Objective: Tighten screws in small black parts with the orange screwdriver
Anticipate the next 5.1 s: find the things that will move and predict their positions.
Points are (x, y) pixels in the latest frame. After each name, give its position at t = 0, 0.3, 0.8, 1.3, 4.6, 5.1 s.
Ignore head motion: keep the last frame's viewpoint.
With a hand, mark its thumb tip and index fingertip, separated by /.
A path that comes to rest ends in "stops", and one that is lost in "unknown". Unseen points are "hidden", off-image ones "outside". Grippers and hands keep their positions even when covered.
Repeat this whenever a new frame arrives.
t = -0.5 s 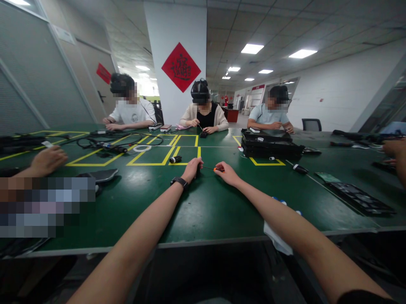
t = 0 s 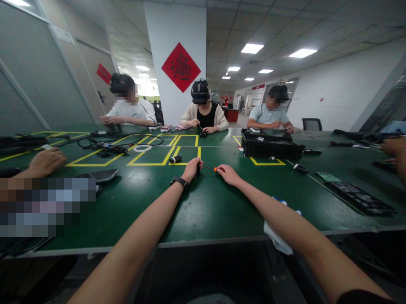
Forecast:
left hand: (199, 157)/(203, 163) (201, 159)/(203, 164) (206, 164)/(203, 165) (199, 157)/(203, 163) (205, 164)/(202, 164) (204, 164)/(203, 163)

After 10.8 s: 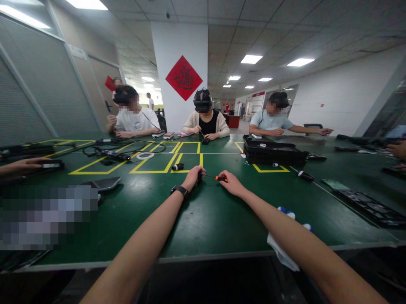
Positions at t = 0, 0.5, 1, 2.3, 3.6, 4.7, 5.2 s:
left hand: (200, 166)/(205, 171) (202, 166)/(206, 171) (201, 167)/(205, 172) (199, 165)/(205, 171) (207, 171)/(205, 172) (201, 166)/(206, 172) (200, 166)/(205, 171)

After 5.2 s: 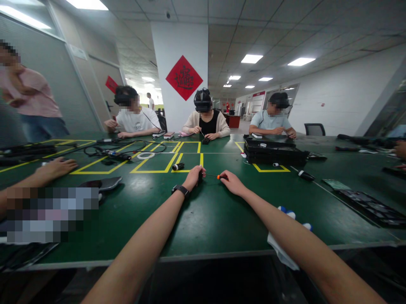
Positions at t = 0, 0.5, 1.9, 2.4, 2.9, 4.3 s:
left hand: (201, 166)/(205, 171) (201, 166)/(206, 171) (202, 166)/(206, 172) (201, 166)/(206, 171) (208, 172)/(206, 172) (207, 171)/(206, 172)

